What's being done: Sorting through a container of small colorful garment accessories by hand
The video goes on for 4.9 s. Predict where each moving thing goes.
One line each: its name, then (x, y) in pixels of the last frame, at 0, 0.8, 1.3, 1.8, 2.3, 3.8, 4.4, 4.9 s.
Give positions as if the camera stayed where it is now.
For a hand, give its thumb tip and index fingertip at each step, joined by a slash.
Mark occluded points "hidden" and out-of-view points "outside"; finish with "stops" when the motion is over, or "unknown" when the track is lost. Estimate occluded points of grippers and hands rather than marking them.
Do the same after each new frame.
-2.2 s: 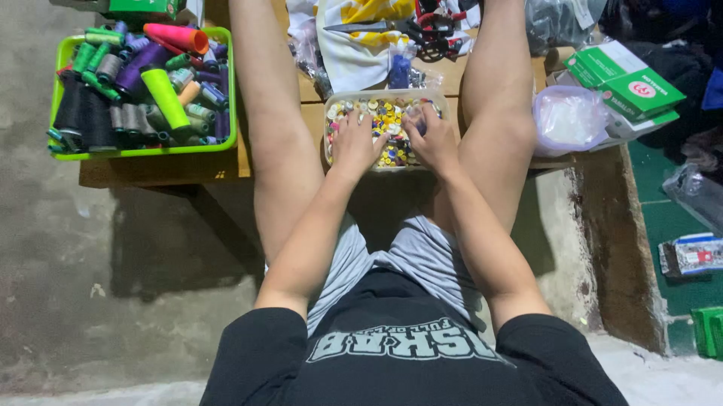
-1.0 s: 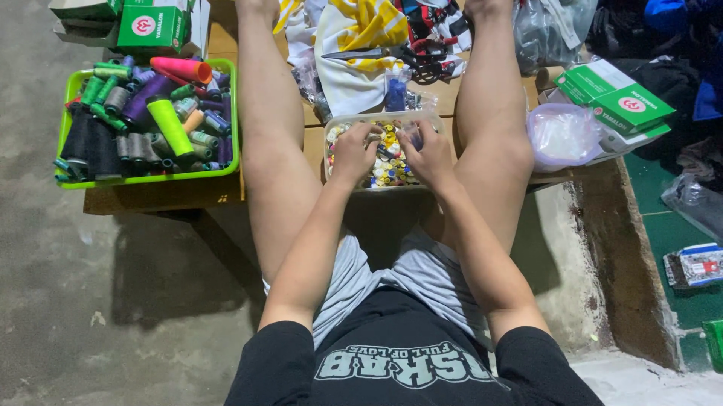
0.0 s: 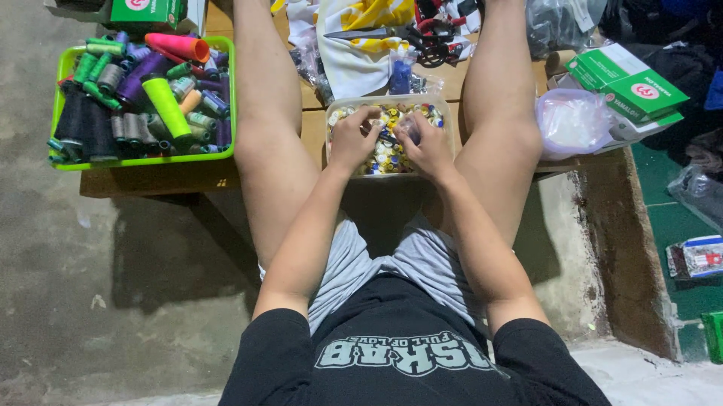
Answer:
small clear plastic bag of dark blue buttons: (410, 130) (415, 127) (417, 129) (420, 128) (418, 128) (435, 123) stops
left hand: (378, 127)/(381, 113) (380, 131)/(365, 120) (381, 129)/(380, 123) (372, 114)/(383, 100) (378, 110)/(378, 98) (359, 94)/(356, 130) (386, 165)/(379, 128) (405, 143)/(414, 122)
right hand: (397, 133)/(403, 122) (398, 125)/(406, 123) (402, 124)/(407, 120) (403, 123)/(406, 119) (401, 122)/(406, 119) (421, 116)/(421, 119) stops

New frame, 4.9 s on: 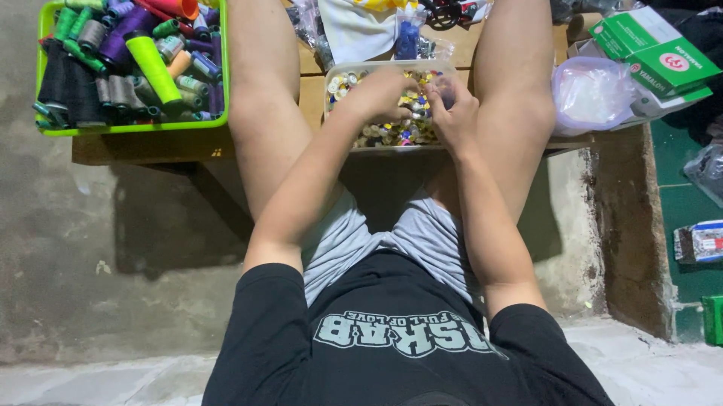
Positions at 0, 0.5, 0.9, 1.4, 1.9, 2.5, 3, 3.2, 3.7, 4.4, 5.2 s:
small clear plastic bag of dark blue buttons: (444, 94) (420, 114) (422, 119) (434, 102) (430, 105) (429, 105) (426, 106) (426, 104) (433, 100) (431, 101) (425, 103)
left hand: (409, 115)/(420, 91) (430, 104)/(449, 74) (406, 146)/(446, 101) (368, 110)/(380, 113) (365, 92)/(377, 110) (348, 91)/(347, 81) (356, 135)/(352, 123) (375, 117)/(377, 108) (354, 88)/(366, 83) (352, 105)/(359, 107) (374, 71)/(376, 68)
right hand: (429, 86)/(430, 88) (384, 127)/(390, 102) (382, 135)/(391, 120) (408, 103)/(421, 108) (405, 104)/(421, 110) (403, 104)/(416, 108) (401, 106)/(412, 106) (402, 104)/(413, 105) (411, 98)/(421, 103) (408, 102)/(417, 103) (400, 109)/(415, 100)

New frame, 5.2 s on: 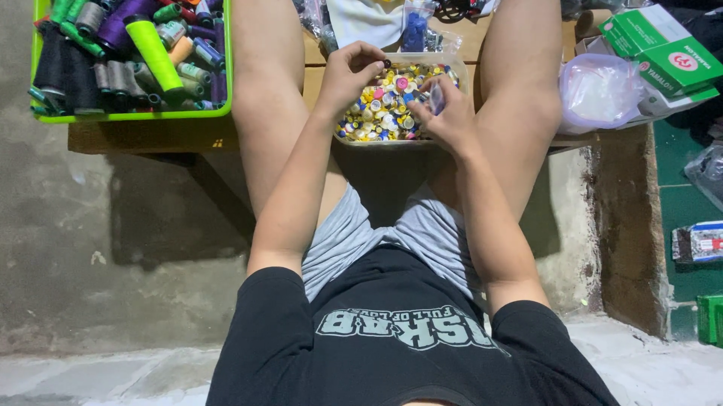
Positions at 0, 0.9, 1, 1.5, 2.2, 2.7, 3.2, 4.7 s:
left hand: (383, 64)/(385, 61) (404, 74)/(406, 69) (410, 82)/(412, 78) (415, 100)/(419, 93) (409, 95)/(422, 89) (384, 142)/(365, 116) (398, 115)/(403, 95) (383, 106)/(377, 101)
right hand: (408, 104)/(423, 94) (407, 106)/(417, 91) (407, 107)/(416, 94) (408, 113)/(414, 95) (411, 110)/(415, 102) (427, 81)/(428, 84) (423, 88)/(427, 84) (421, 90)/(428, 91)

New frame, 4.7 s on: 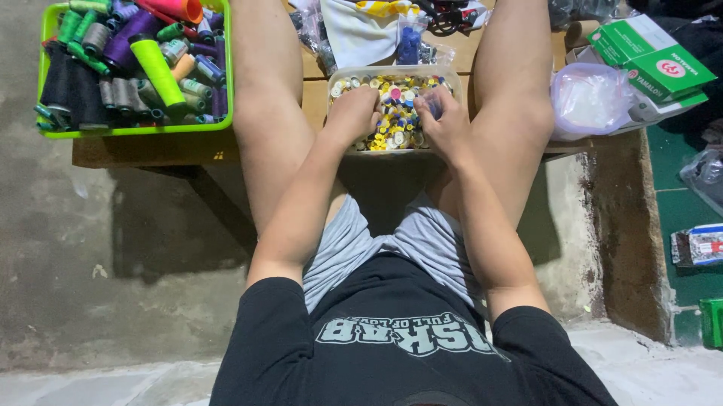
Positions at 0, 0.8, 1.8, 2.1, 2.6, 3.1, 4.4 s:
small clear plastic bag of dark blue buttons: (432, 106) (428, 105) (429, 105) (419, 111) (416, 115) (432, 107) (433, 106)
left hand: (379, 116)/(373, 111) (360, 77)/(365, 77) (369, 98)/(368, 94) (394, 89)/(394, 76) (411, 108)/(408, 105) (374, 71)/(379, 77) (362, 108)/(365, 107)
right hand: (416, 100)/(422, 101) (412, 107)/(422, 96) (411, 108)/(420, 97) (405, 114)/(414, 99) (402, 124)/(410, 113) (417, 98)/(418, 108) (416, 96)/(417, 102)

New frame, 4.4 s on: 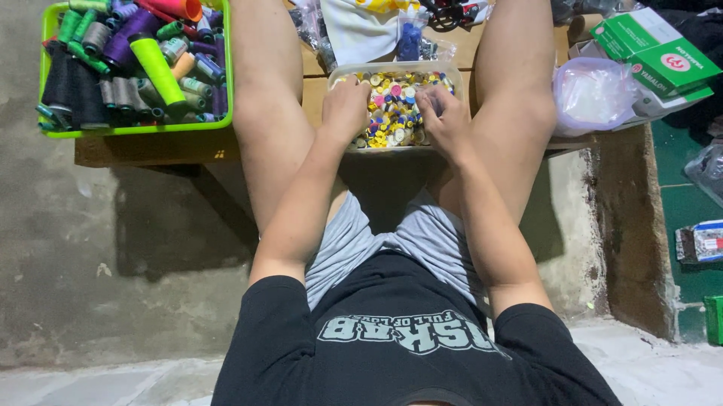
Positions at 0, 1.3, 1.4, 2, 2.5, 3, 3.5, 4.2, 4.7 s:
small clear plastic bag of dark blue buttons: (434, 103) (428, 101) (426, 102) (437, 100) (437, 98) (416, 107) (418, 109) (443, 94) (439, 97)
left hand: (362, 105)/(365, 104) (370, 78)/(374, 68) (374, 76)/(376, 65) (381, 79)/(384, 78) (391, 104)/(387, 99) (408, 90)/(407, 86) (410, 93)/(414, 106) (399, 96)/(402, 83) (389, 99)/(393, 89)
right hand: (416, 93)/(418, 99) (406, 105)/(416, 96) (403, 109)/(415, 96) (427, 87)/(423, 101) (425, 86)/(422, 96) (404, 116)/(416, 105) (407, 119)/(415, 108) (422, 93)/(434, 84) (419, 95)/(430, 88)

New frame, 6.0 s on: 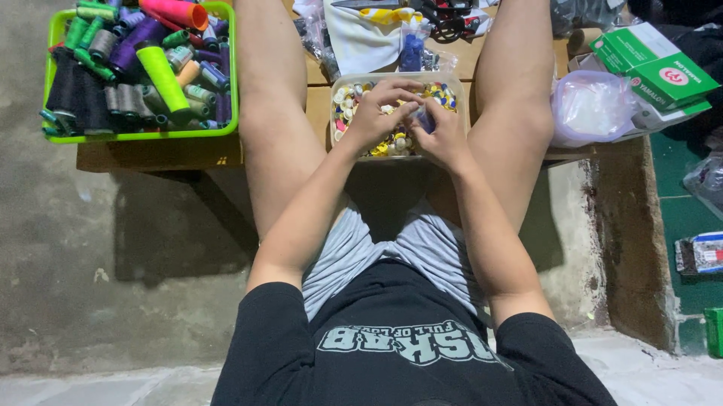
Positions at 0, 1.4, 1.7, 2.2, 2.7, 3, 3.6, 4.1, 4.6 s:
small clear plastic bag of dark blue buttons: (423, 116) (467, 104) (458, 104) (431, 112) (422, 116) (422, 117) (444, 108) (469, 104) (430, 113)
left hand: (416, 105)/(423, 102) (422, 116)/(423, 111) (414, 115)/(414, 106) (406, 92)/(405, 91) (413, 96)/(418, 89) (412, 109)/(417, 103) (408, 84)/(412, 83) (422, 117)/(429, 111) (408, 114)/(412, 108)
right hand: (413, 120)/(414, 109) (459, 88)/(451, 97) (443, 93)/(440, 100) (419, 112)/(424, 116) (409, 123)/(415, 113) (409, 122)/(417, 116) (434, 96)/(428, 106) (465, 83)/(453, 95) (413, 109)/(417, 114)

